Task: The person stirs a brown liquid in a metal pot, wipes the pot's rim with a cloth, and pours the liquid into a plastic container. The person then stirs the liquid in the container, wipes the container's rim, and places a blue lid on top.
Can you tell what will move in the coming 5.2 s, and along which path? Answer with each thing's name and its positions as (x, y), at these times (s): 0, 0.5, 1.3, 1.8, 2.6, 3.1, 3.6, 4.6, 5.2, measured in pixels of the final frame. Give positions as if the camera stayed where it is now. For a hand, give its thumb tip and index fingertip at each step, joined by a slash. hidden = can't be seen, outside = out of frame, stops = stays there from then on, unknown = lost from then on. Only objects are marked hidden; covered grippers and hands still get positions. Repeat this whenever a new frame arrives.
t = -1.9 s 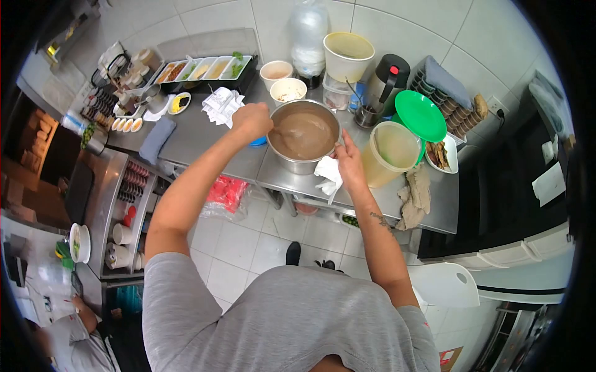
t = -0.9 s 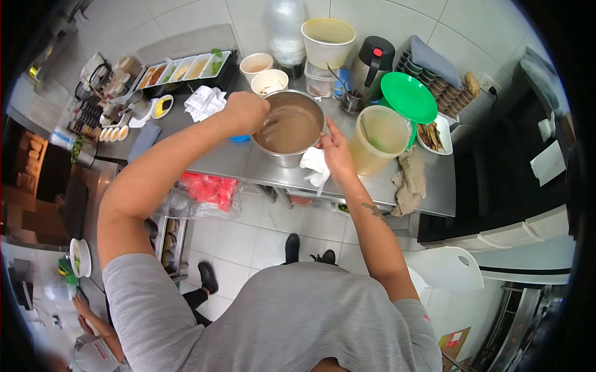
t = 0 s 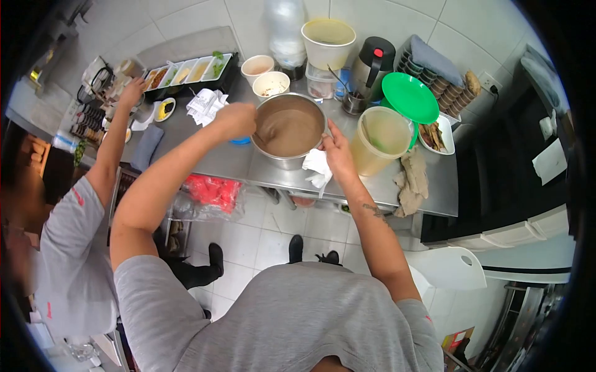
long metal spoon: (260, 139) (269, 117) (281, 117) (291, 129) (300, 126) (267, 139) (274, 117) (265, 126) (261, 126)
white paper towel: (318, 168) (320, 169) (319, 169) (318, 168) (318, 167) (316, 168) (318, 168) (317, 169) (367, 196)
left hand: (249, 128)/(249, 127) (242, 113)/(243, 119) (260, 131)/(264, 124) (278, 128)/(281, 124) (286, 124)/(287, 118) (259, 126)/(257, 128) (243, 117)/(243, 124) (255, 121)/(250, 119) (251, 119)/(246, 119)
right hand: (323, 135)/(326, 121) (323, 136)/(326, 122) (323, 135)/(326, 121) (324, 135)/(326, 121) (324, 135)/(326, 121) (324, 135)/(326, 120) (324, 135)/(326, 121) (322, 136)/(326, 122) (368, 171)/(400, 154)

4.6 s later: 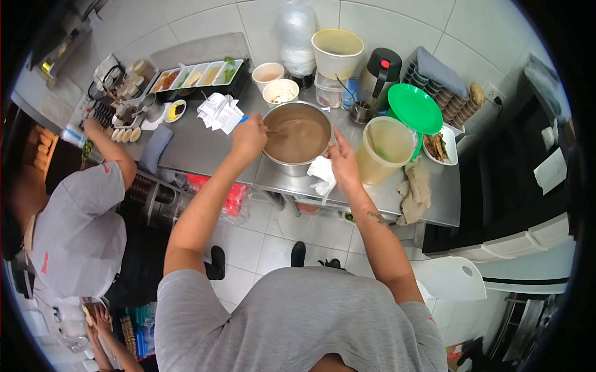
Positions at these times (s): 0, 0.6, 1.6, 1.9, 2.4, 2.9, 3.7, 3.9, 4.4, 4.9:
steel pot: (296, 139) (289, 142) (280, 143) (279, 143) (266, 154) (260, 167) (281, 109) (283, 105) stops
long metal spoon: (274, 132) (270, 132) (261, 132) (261, 132) (247, 147) (238, 156) (262, 86) (268, 83) stops
white paper towel: (322, 176) (370, 204) (359, 159) (342, 194) (306, 205) (290, 218) (293, 177) (292, 174) stops
translucent plastic container: (384, 150) (384, 150) (340, 130) stops
left hand: (265, 127)/(259, 124) (260, 125)/(256, 124) (252, 124)/(249, 122) (251, 124)/(248, 124) (239, 140)/(240, 141) (230, 148)/(228, 150) (251, 64)/(245, 63) (258, 58)/(257, 56) (265, 56)/(262, 51) (266, 54)/(265, 51)
right hand: (329, 143)/(333, 130) (372, 179)/(404, 163) (366, 122)/(370, 116) (347, 169)/(349, 160) (284, 190)/(308, 157) (289, 186)/(292, 184) (313, 133)/(296, 140) (314, 131)/(292, 132) stops

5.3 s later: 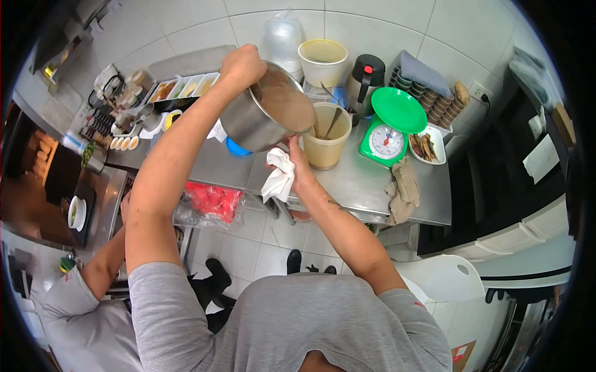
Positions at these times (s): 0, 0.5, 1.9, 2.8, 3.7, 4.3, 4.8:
steel pot: (267, 108) (268, 107) (273, 106) (274, 104) (275, 103) (278, 100) (279, 97)
white paper towel: (277, 174) (277, 174) (277, 174) (277, 172) (283, 184) (299, 183) (307, 138)
left hand: (253, 64)/(253, 60) (258, 62)/(254, 60) (269, 58)/(264, 56) (272, 58)/(269, 53) (276, 57)/(275, 50) (282, 54)/(280, 49) (285, 53)/(282, 49)
right hand: (301, 131)/(276, 136) (300, 132)/(275, 136) (299, 131)/(275, 131) (300, 131)/(276, 129) (298, 140)/(274, 152) (315, 161)/(307, 163) (321, 133)/(327, 119)

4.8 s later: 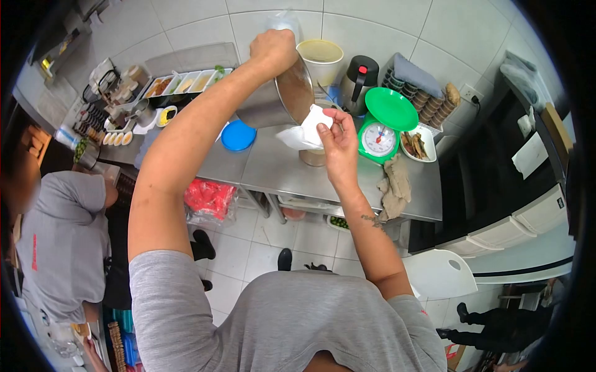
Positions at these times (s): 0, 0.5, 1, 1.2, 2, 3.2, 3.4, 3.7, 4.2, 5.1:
steel pot: (278, 92) (279, 93) (280, 95) (281, 96) (286, 96) (284, 73) (283, 72) (284, 71) (311, 86) (318, 86)
white paper towel: (305, 131) (309, 134) (309, 134) (310, 135) (313, 135) (322, 143) (331, 148) (348, 153) (327, 165) (381, 121)
left hand: (286, 51)/(283, 46) (291, 52)/(288, 46) (292, 52)/(290, 46) (296, 52)/(293, 45) (304, 51)/(302, 41) (325, 57)/(323, 47) (326, 59)/(325, 49) (327, 63)/(327, 51) (333, 69)/(347, 58) (334, 74)/(340, 66)
right hand: (320, 126)/(326, 113) (321, 128)/(325, 116) (323, 128)/(327, 116) (323, 128)/(327, 117) (328, 128)/(331, 118) (341, 131)/(342, 125) (347, 127)/(347, 122) (345, 118)/(346, 117) (343, 132)/(352, 131) (365, 88)/(365, 78)

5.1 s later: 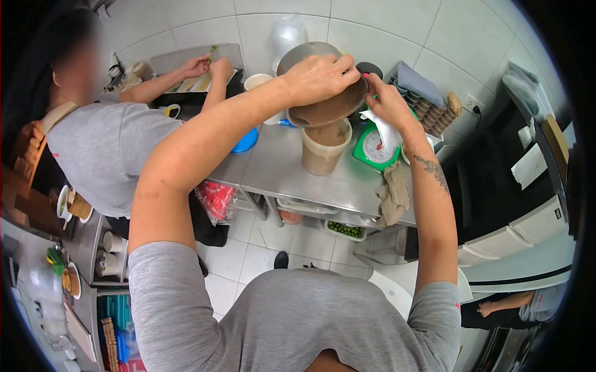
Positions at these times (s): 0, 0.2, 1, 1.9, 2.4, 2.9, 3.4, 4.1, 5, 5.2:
steel pot: (322, 91) (323, 90) (328, 79) (328, 86) (327, 87) (328, 86) (325, 85) stops
long metal spoon: hidden hidden hidden (323, 111) (324, 114) (325, 129) (321, 127) (332, 124) (319, 120) (315, 132)
white paper towel: (383, 128) (388, 126) (375, 130) (372, 133) (371, 132) (369, 132) (367, 130) (370, 133) (366, 132) (365, 132)
left hand: (339, 81)/(345, 73) (340, 82)/(346, 74) (328, 113)/(332, 107) (309, 137)/(308, 125) (308, 141)/(310, 133) (306, 144)/(303, 132) (305, 139)/(302, 130) (314, 152)/(314, 138) (306, 155)/(303, 152) (305, 160)/(300, 158)

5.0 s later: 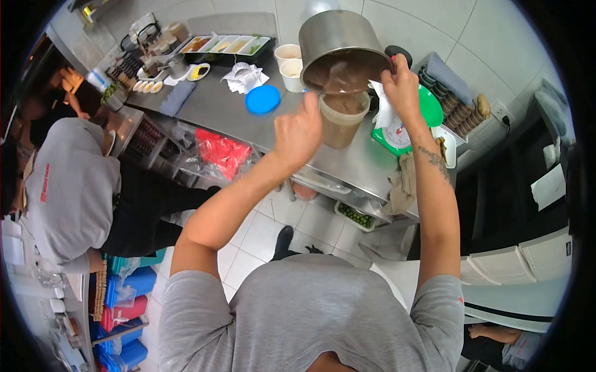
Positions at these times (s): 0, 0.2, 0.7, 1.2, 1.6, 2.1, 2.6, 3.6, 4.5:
steel pot: (344, 54) (343, 53) (343, 53) (343, 51) (344, 53) (345, 54) (353, 48) (356, 34) (332, 39)
long metal spoon: (331, 80) (327, 92) (330, 83) (334, 84) (329, 94) (326, 83) (327, 95) (330, 30) (301, 24)
white paper towel: (382, 105) (382, 105) (381, 106) (381, 106) (382, 106) (383, 104) (390, 92) (403, 71) (363, 157)
left hand: (314, 112)/(311, 109) (312, 118)/(308, 115) (314, 114)/(310, 108) (317, 114)/(312, 108) (308, 123)/(304, 116) (309, 112)/(303, 105) (296, 100)/(290, 97) outside/(319, 8) (299, 16)/(295, 19)
right hand: (387, 70)/(394, 66) (388, 67)/(392, 63) (388, 70)/(393, 67) (388, 69)/(394, 67) (388, 69)/(393, 67) (388, 68)/(392, 65) (391, 56)/(399, 57) (393, 40)/(398, 43) (382, 153)/(383, 142)

